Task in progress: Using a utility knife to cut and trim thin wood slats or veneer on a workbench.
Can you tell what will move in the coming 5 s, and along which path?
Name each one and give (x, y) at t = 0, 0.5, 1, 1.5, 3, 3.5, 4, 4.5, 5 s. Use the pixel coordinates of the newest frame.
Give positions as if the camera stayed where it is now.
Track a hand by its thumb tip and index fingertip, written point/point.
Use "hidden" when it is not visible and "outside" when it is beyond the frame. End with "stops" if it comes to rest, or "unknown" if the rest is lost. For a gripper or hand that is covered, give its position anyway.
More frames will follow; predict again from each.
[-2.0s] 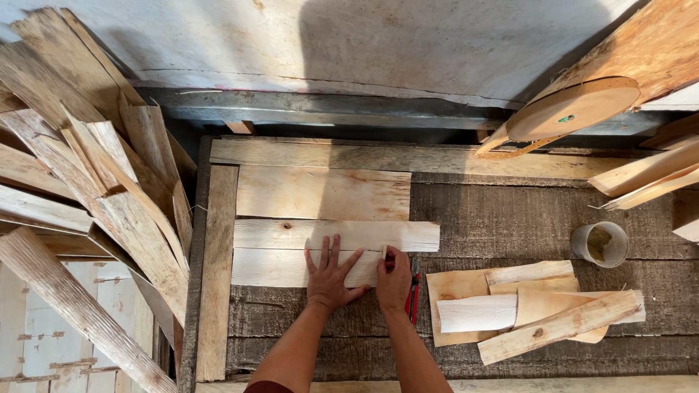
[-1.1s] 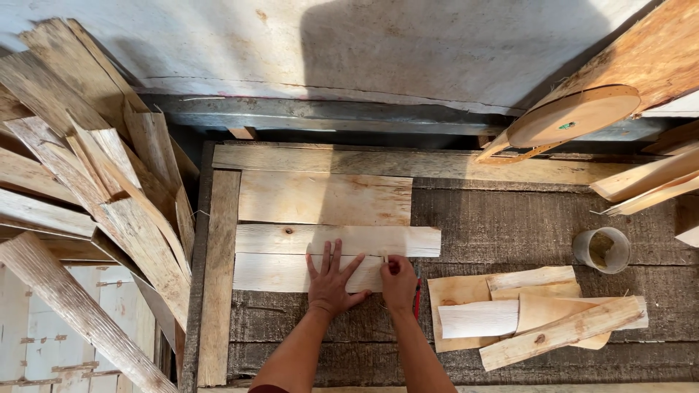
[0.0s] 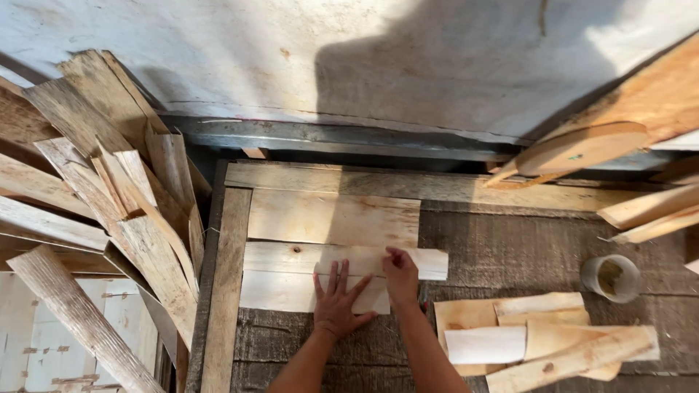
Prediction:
red utility knife: (420, 328) (420, 328) (420, 328) (418, 329) (496, 356) (472, 356) (466, 358) (448, 362) (429, 352)
wide tan veneer sheet with dark knots: (472, 314) (472, 314) (472, 314) (472, 314) (442, 340) (374, 347) (379, 347) (360, 348) (341, 341)
left hand: (378, 315)/(371, 274) (373, 318)/(371, 274) (381, 319)/(381, 292) (395, 332)/(391, 313) (386, 348)/(389, 344) (299, 359)/(297, 341) (291, 355)/(295, 339) (277, 352)/(278, 340) (261, 348)/(257, 334)
right hand: (386, 256)/(388, 247) (413, 336)/(411, 330) (450, 361)/(452, 356) (410, 349)/(430, 323) (489, 365)/(514, 351) (467, 362)/(471, 351) (457, 361)/(461, 353) (438, 363)/(434, 362) (419, 356)/(416, 349)

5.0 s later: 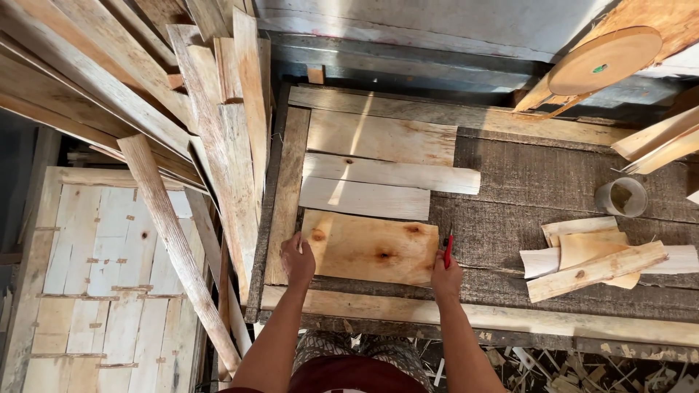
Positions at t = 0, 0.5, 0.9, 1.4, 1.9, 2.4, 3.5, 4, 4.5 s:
left hand: (305, 241)/(300, 233) (303, 240)/(297, 232) (297, 239)/(297, 230) (296, 242)/(296, 230) (294, 241)/(296, 230) (294, 244)/(296, 231) (343, 262)/(335, 235) stops
right hand: (439, 254)/(435, 252) (436, 251)/(433, 249) (435, 249)/(432, 247) (434, 250)/(431, 248) (434, 250)/(430, 247) (433, 251)/(430, 249) (430, 250)/(429, 248) (425, 263)/(433, 271) (425, 266)/(432, 269)

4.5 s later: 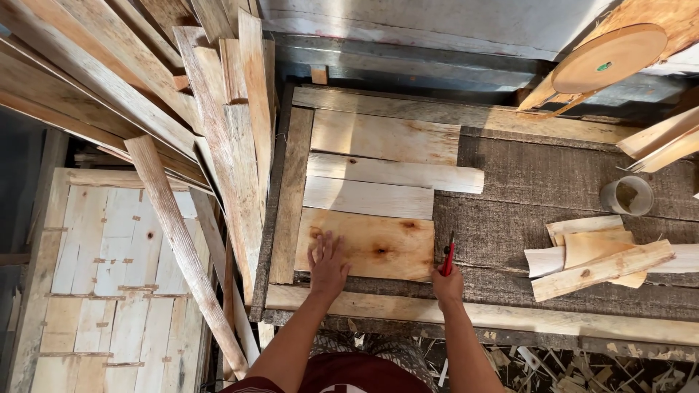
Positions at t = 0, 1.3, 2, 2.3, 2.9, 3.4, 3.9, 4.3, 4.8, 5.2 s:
left hand: (349, 264)/(341, 235) (346, 265)/(338, 237) (346, 262)/(349, 240) (346, 261)/(349, 240) (347, 263)/(349, 239) (349, 251)/(345, 223) (359, 238)/(350, 205) (354, 241)/(350, 206) (351, 242)/(339, 216) (370, 240)/(362, 228)

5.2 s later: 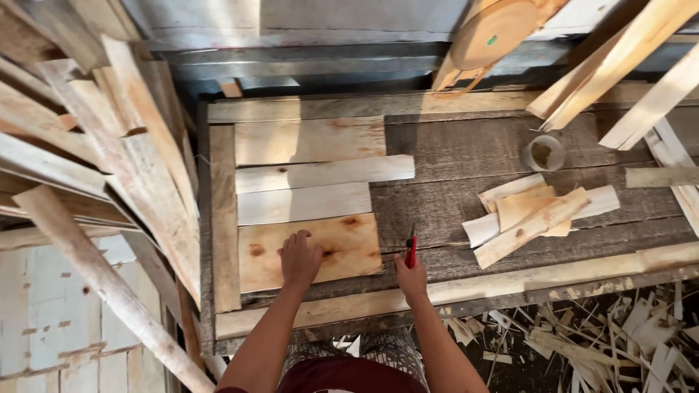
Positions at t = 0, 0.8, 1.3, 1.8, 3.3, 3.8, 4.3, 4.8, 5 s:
red utility knife: (412, 250) (520, 253) (522, 246) (450, 234) (404, 245) (453, 217) (456, 221) (479, 217) (486, 209)
narrow wood slat with a knot: (532, 228) (521, 224) (520, 217) (443, 218) (393, 249) (454, 203) (463, 193) (488, 180) (508, 165)
left hand: (319, 246)/(308, 236) (445, 250)/(439, 246) (446, 243)/(437, 246) (426, 240)/(419, 247) (373, 240)/(376, 233) (422, 238)/(418, 220) (433, 229)/(424, 220) (426, 238)/(430, 238) (438, 248)/(438, 247)
right hand: (397, 254)/(402, 266) (494, 244)/(501, 252) (494, 244)/(502, 248) (432, 249)/(444, 253) (406, 252)/(405, 249) (441, 222)/(438, 219) (446, 228)/(442, 219) (463, 221)/(463, 213) (473, 213)/(474, 202)

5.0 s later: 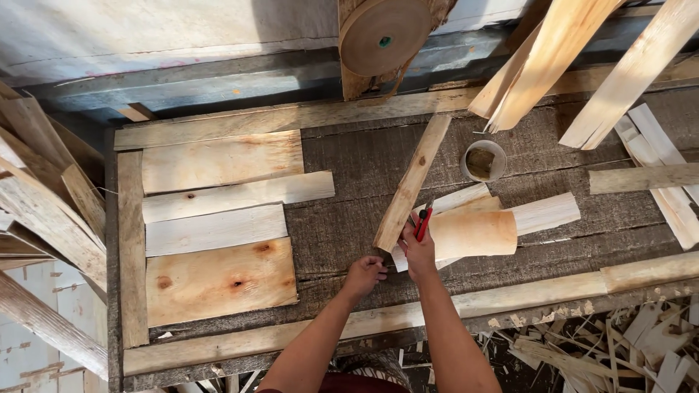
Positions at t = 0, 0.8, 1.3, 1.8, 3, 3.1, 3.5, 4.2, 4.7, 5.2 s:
red utility knife: (424, 222) (433, 236) (353, 235) (336, 232) (366, 248) (363, 245) (384, 222) (326, 244) (311, 249) (283, 269)
narrow wood slat with a knot: (412, 182) (391, 178) stops
long white veneer strip: (529, 217) (408, 241) (340, 257) (304, 250) (278, 249) (288, 251) (333, 259) (311, 277) (293, 287) (268, 303)
left hand: (379, 262)/(382, 260) (344, 255)/(347, 253) (256, 254)/(261, 243) (266, 258)/(273, 248) (288, 255)/(290, 251) (298, 257)/(301, 255) (313, 252)/(317, 251) (276, 258)/(281, 259) (260, 292)/(254, 297) (249, 311)/(229, 289)
right hand: (407, 227)/(413, 213) (427, 244)/(440, 232) (360, 245)/(358, 232) (329, 243)/(328, 240) (352, 242)/(356, 240) (347, 239)/(351, 236) (368, 217)/(367, 218) (320, 254)/(330, 256) (306, 261)/(317, 258) (281, 279)/(291, 275)

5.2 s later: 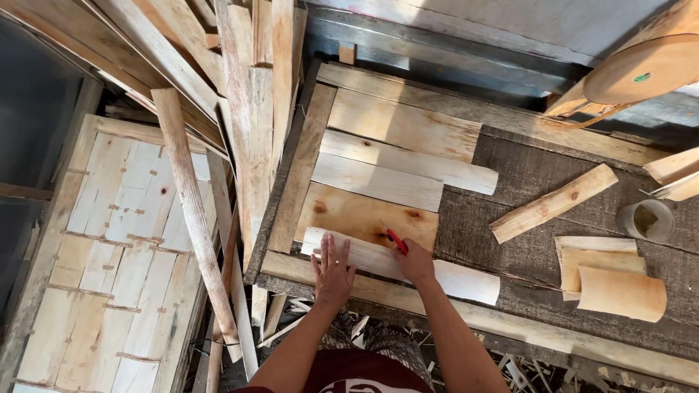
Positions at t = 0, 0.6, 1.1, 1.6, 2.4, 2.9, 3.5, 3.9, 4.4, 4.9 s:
red utility knife: (396, 241) (393, 241) (391, 242) (389, 244) (390, 245) (390, 246) (372, 256) (344, 248) (328, 245) (324, 243)
left hand: (355, 265)/(346, 239) (349, 269)/(342, 240) (351, 270)/(341, 241) (350, 270)/(340, 242) (349, 271)/(344, 244) (350, 271)/(345, 245) (350, 271)/(344, 245) (350, 272)/(336, 248) (346, 275)/(334, 251) (345, 277)/(333, 251)
right hand: (393, 250)/(400, 250) (389, 250)/(398, 252) (387, 249)/(396, 250) (386, 251)/(395, 253) (393, 252)/(396, 247) (394, 254)/(396, 246) (371, 262)/(374, 249) (348, 254)/(344, 239) (336, 252)/(331, 239) (334, 251)/(329, 238)

